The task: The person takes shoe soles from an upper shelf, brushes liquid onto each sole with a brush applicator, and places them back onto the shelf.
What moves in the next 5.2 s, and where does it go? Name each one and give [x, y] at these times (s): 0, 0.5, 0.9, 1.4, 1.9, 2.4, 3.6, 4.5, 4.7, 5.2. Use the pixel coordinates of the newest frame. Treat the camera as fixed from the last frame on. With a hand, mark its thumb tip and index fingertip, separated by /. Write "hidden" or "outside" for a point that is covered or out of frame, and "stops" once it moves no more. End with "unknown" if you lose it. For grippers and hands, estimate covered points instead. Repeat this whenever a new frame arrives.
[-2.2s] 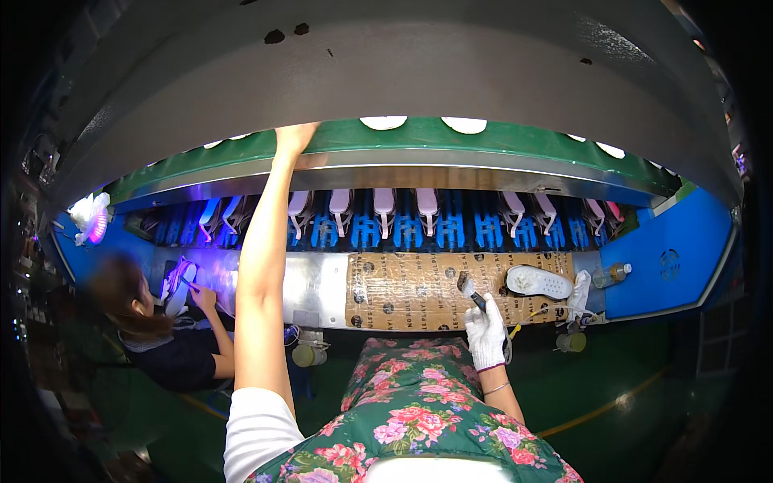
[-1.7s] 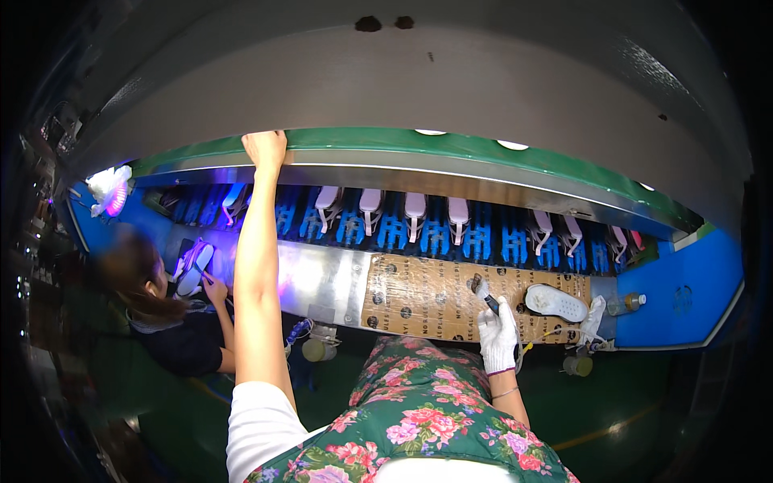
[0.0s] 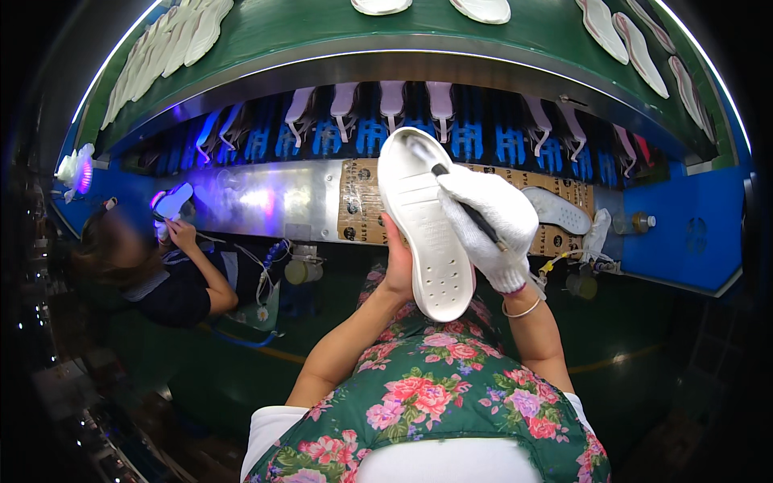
brush applicator with black handle and tube: [465, 203] [448, 202] [421, 208] [398, 243] [377, 234] [372, 260] [382, 272] [423, 258] [420, 262] [429, 265]
white shoe sole with pink trim: [425, 225] [428, 225] [406, 204] [372, 186] [344, 179] [342, 169] [421, 214] [431, 221] stops
left hand: [379, 212]/[444, 197] [384, 209]/[443, 193] [351, 201]/[420, 178] [321, 190]/[410, 176] [301, 184]/[383, 184] [296, 167]/[375, 174] [425, 178]/[427, 202] [462, 202]/[443, 203] [457, 203]/[434, 202] [470, 212]/[450, 206]
right hand: [450, 208]/[447, 185] [453, 228]/[446, 209] [435, 239]/[425, 221] [412, 258]/[400, 243] [392, 263]/[378, 246] [382, 273]/[370, 261] [393, 285]/[383, 273] [419, 273]/[414, 261] [420, 277]/[411, 266] [427, 283]/[422, 271]

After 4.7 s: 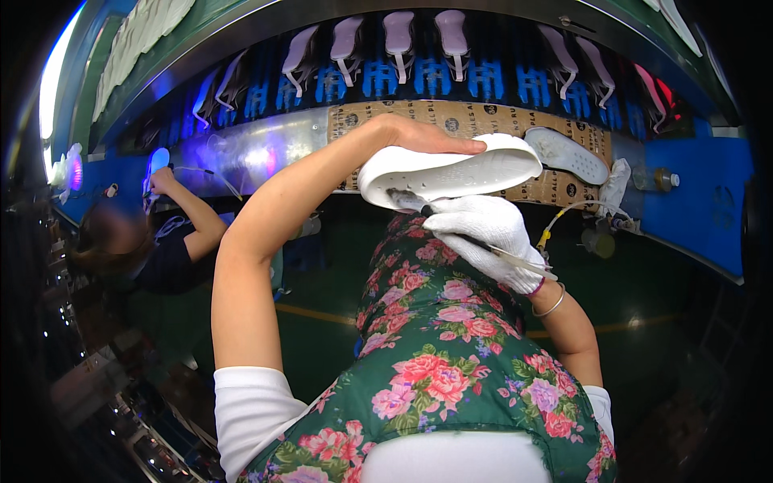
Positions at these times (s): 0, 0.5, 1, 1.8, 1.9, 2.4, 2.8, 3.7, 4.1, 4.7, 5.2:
brush applicator with black handle and tube: [444, 220] [455, 222] [462, 216] [464, 201] [466, 197] [455, 215] [518, 166] [488, 178] [465, 126] [445, 150] [435, 178]
white shoe sole with pink trim: [449, 173] [456, 174] [462, 169] [452, 147] [451, 144] [455, 144] [459, 133] [424, 124] [418, 130] [412, 151] [412, 154]
left hand: [482, 150]/[451, 150] [498, 160]/[469, 154] [501, 146]/[473, 150] [492, 114]/[475, 119] [492, 108]/[476, 119] [489, 107]/[476, 123] [438, 88]/[485, 120] [362, 140]/[446, 107] [368, 136]/[439, 114] [383, 163]/[443, 144] [371, 173]/[439, 159]
right hand: [444, 237]/[435, 225] [453, 244]/[447, 230] [460, 232]/[453, 218] [459, 206]/[459, 189] [456, 204]/[455, 186] [444, 220]/[443, 202] [510, 169]/[514, 151] [472, 184]/[480, 160] [456, 155]/[452, 116] [437, 190]/[448, 142] [426, 205]/[422, 170]

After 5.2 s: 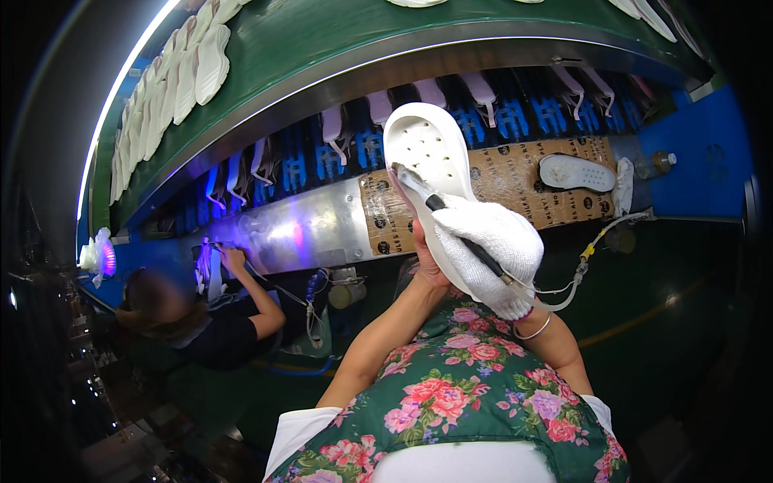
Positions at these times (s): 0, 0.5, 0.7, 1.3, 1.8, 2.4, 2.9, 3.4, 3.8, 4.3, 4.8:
brush applicator with black handle and tube: [453, 222] [460, 220] [469, 219] [439, 251] [443, 246] [445, 269] [437, 266] [425, 275] [452, 224] [414, 266] [444, 266]
white shoe sole with pink trim: [440, 200] [439, 202] [429, 195] [400, 171] [394, 167] [441, 159] [461, 182] [419, 150] [414, 182] [397, 176] [369, 164]
left hand: [408, 224]/[465, 200] [409, 219]/[464, 197] [395, 213]/[451, 184] [356, 195]/[446, 175] [342, 191]/[422, 154] [348, 172]/[447, 158] [373, 177]/[454, 167] [329, 162]/[433, 149] [365, 180]/[421, 163] [334, 183]/[410, 166] [303, 181]/[386, 153]
right hand: [450, 245]/[441, 217] [449, 237]/[451, 215] [458, 236]/[459, 208] [437, 259]/[432, 242] [439, 260]/[434, 246] [436, 284]/[431, 268] [438, 287]/[429, 277] [428, 279]/[421, 267] [452, 230]/[444, 214] [424, 277]/[408, 273] [451, 272]/[441, 260]

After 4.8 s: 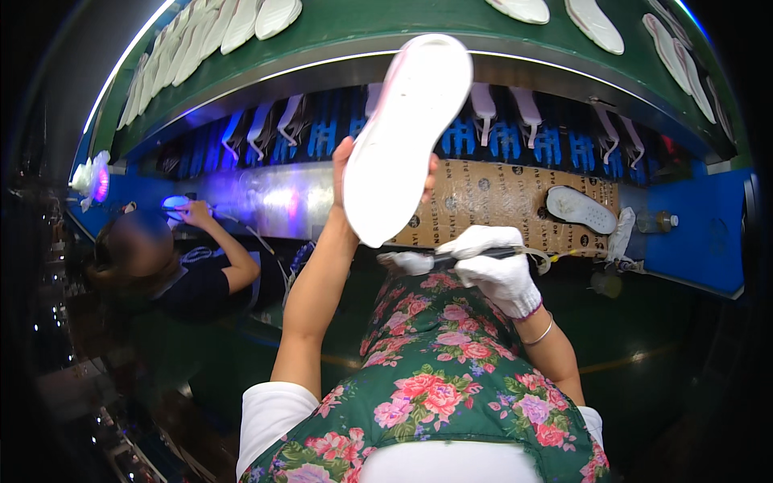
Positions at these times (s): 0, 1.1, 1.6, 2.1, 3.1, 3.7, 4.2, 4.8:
brush applicator with black handle and tube: [454, 257] [487, 230] [485, 212] [427, 219] [436, 225] [415, 220] [402, 259] [403, 268]
white shoe sole with pink trim: [278, 16] hidden [265, 62] [398, 250] [431, 220] [396, 202] [362, 184] [358, 176]
left hand: [334, 139]/[424, 133] [332, 13]/[345, 8] [225, 106]/[213, 104] [351, 176]/[374, 174] [385, 206]/[441, 186] [348, 198]/[410, 173] [328, 189]/[404, 188] [313, 172]/[396, 175]
right hand: [460, 265]/[452, 251] [490, 227]/[489, 217] [497, 213]/[496, 202] [437, 224]/[431, 207] [441, 231]/[429, 214] [423, 239]/[408, 223] [411, 273]/[394, 265] [410, 292]/[394, 282]

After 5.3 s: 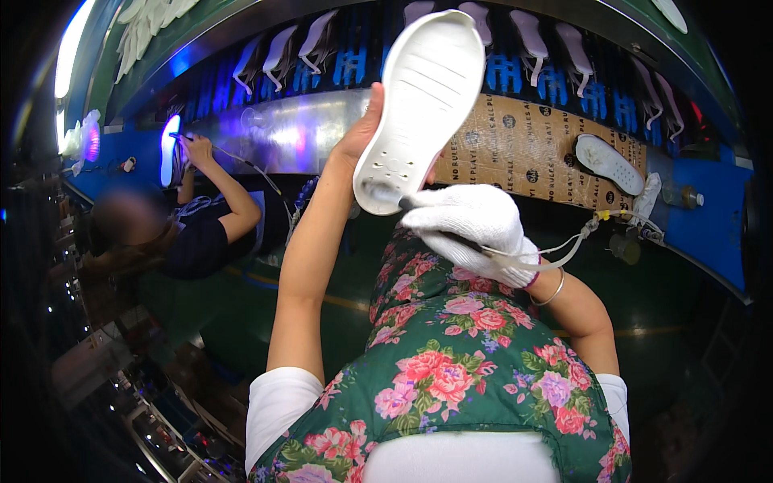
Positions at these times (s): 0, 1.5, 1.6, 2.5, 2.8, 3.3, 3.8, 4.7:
brush applicator with black handle and tube: [423, 211] [429, 210] [437, 204] [477, 173] [467, 165] [476, 113] [466, 131] [479, 144]
white shoe sole with pink trim: [418, 112] [447, 134] [447, 131] [429, 148] [408, 132] [449, 130] [455, 121] [426, 93]
left hand: [361, 81]/[443, 98] [476, 90]/[463, 108] [475, 86]/[465, 107] [399, 147]/[429, 114] [364, 159]/[424, 106] [407, 146]/[474, 120] [424, 136]/[485, 126] [381, 113]/[468, 92]
right hand: [423, 238]/[412, 227] [438, 218]/[429, 201] [443, 212]/[434, 192] [468, 179]/[466, 164] [464, 179]/[462, 157] [473, 168]/[460, 121] [466, 145]/[476, 112] [488, 153]/[496, 126]

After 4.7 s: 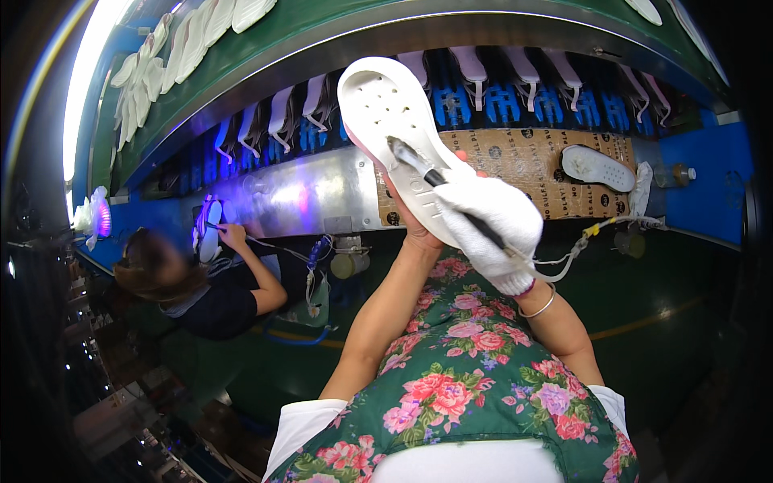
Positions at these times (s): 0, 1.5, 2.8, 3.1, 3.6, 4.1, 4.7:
brush applicator with black handle and tube: [451, 196] [437, 261] [506, 146] [445, 230] [495, 238] [524, 231] [514, 218]
white shoe sole with pink trim: [405, 151] [410, 141] [440, 173] [428, 169] [421, 168] [368, 128] hidden
left hand: [368, 176]/[442, 142] [335, 162]/[436, 140] [385, 164]/[453, 158] [379, 170]/[439, 158] [356, 212]/[415, 167] [293, 179]/[394, 104] outside
right hand: [460, 201]/[463, 175] [436, 272]/[430, 261] [498, 153]/[498, 135] [446, 245]/[436, 236] [500, 238]/[496, 229] [529, 231]/[530, 219] [522, 219]/[522, 208]

